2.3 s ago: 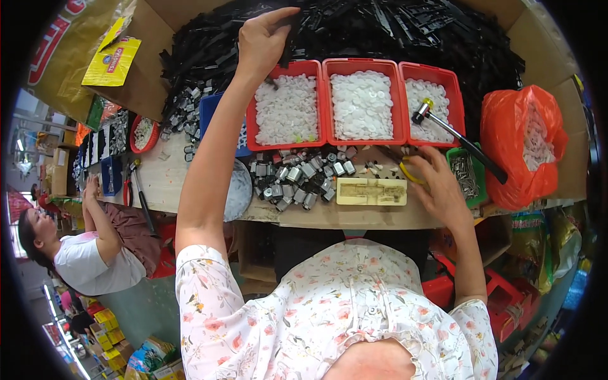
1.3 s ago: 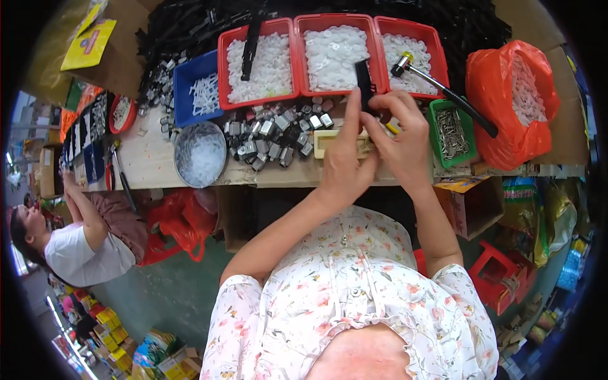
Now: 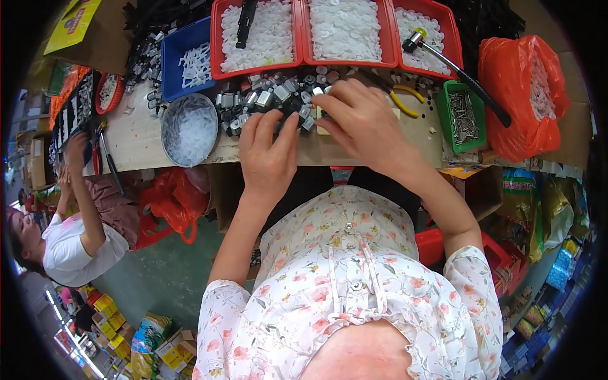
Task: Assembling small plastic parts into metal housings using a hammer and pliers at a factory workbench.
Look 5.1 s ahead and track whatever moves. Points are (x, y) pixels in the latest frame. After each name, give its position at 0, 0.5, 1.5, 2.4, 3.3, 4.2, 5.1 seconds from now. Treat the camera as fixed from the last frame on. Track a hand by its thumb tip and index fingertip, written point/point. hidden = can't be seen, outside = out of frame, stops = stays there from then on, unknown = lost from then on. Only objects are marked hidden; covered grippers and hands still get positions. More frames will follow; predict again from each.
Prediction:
small silver motor: hidden (283, 95) (327, 127) (335, 116) stops
left hand: (290, 132)/(290, 117) (292, 129)/(288, 113) (321, 128)/(329, 117) (320, 138)/(327, 116) (275, 42)/(275, 38) (273, 24)/(270, 23) (351, 101)/(352, 97)
right hand: (325, 124)/(319, 103) (290, 104)/(280, 80) (336, 132)/(328, 111) (338, 124)/(340, 111) (462, 114)/(463, 108) (456, 102)/(460, 98) (451, 112)/(452, 107)

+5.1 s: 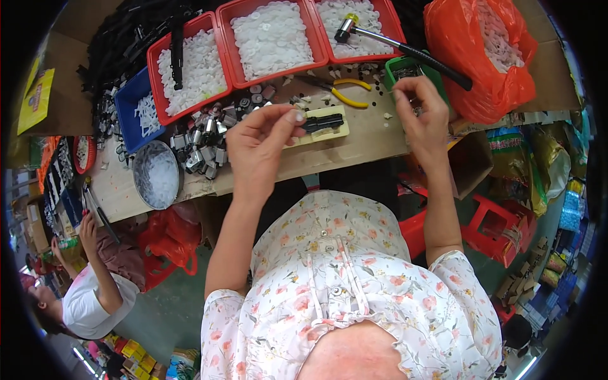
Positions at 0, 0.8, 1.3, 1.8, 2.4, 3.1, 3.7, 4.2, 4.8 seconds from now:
small white plastic gear: (299, 117) (316, 116) (323, 123) (302, 129) (288, 128) stops
left hand: (286, 113)/(289, 108) (313, 114)/(315, 109) (317, 123)/(317, 112) (306, 145)/(294, 124) (297, 156)/(294, 138) (298, 148)/(292, 132) (284, 67)/(286, 62) (288, 58)/(286, 52) (294, 53)/(294, 49)
right hand: (401, 92)/(400, 86) (336, 123)/(334, 115) (332, 122)/(333, 112) (315, 129)/(314, 121) (304, 128)/(303, 122) (312, 121)/(310, 109) (412, 90)/(411, 84) (415, 87)/(419, 85) (395, 78)/(396, 75)

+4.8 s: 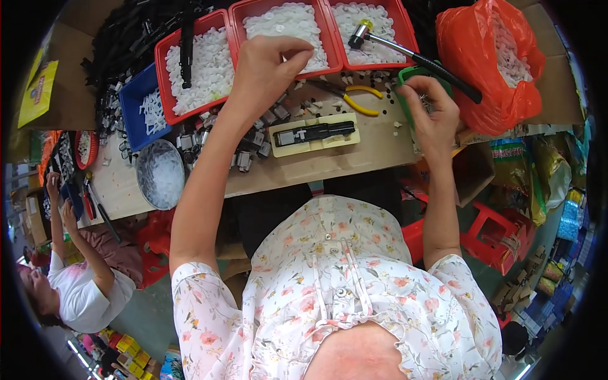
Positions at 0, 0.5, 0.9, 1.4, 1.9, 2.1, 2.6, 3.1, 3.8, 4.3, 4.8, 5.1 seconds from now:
flat white plastic gear: hidden (326, 96) (324, 104) (319, 121) (308, 134) (305, 134) hidden hidden hidden hidden hidden hidden
thin metal axle pin: (396, 87) (331, 97) (327, 109) hidden hidden hidden hidden hidden hidden hidden hidden hidden
left hand: (308, 57)/(307, 53) (321, 95)/(323, 88) (313, 110)/(314, 96) (320, 140)/(313, 116) (304, 152)/(298, 135) (308, 158)/(306, 144) (305, 154)/(308, 140) (310, 153)/(311, 141) (351, 60)/(357, 54) (355, 53)/(354, 56) (355, 58)/(353, 52) (360, 57)/(359, 54)
right hand: (407, 88)/(408, 84) (338, 99)/(339, 92) (332, 108)/(334, 98) (327, 130)/(326, 123) (319, 135)/(320, 127) (321, 135)/(321, 128) (321, 134)/(319, 129) (323, 140)/(320, 131) (416, 101)/(416, 95) (424, 103)/(426, 100) (426, 104)/(428, 100) (407, 81)/(410, 75)

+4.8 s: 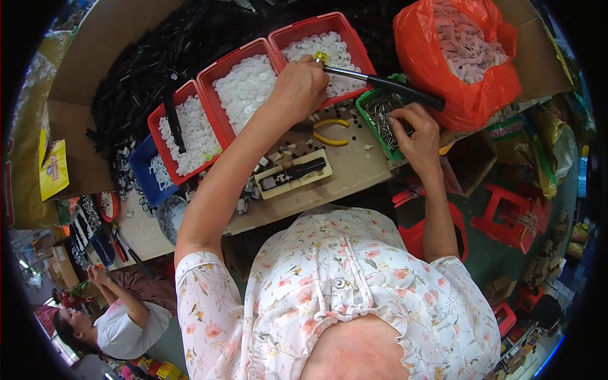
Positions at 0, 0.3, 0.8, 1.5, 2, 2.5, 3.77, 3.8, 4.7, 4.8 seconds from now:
white plastic cam gear: hidden (320, 91) (300, 112) (301, 136) (292, 163) (292, 171) hidden hidden hidden hidden
thin metal axle pin: hidden (354, 103) (307, 115) (304, 137) hidden hidden hidden hidden hidden hidden
left hand: (319, 91)/(316, 85) (317, 95)/(317, 92) (295, 122)/(291, 117) (305, 150)/(295, 132) (292, 180)/(280, 161) (299, 192)/(295, 178) (279, 180)/(272, 166) (269, 177)/(261, 164) (174, 162)/(168, 158) (172, 161)/(166, 158)
right hand: (394, 119)/(395, 114) (365, 107)/(366, 102) (318, 117)/(317, 112) (310, 139)/(309, 128) (306, 167)/(303, 161) (309, 171)/(303, 165) (474, 66)/(475, 59) (473, 63)/(473, 56) (480, 53)/(478, 43) (479, 55)/(477, 44)

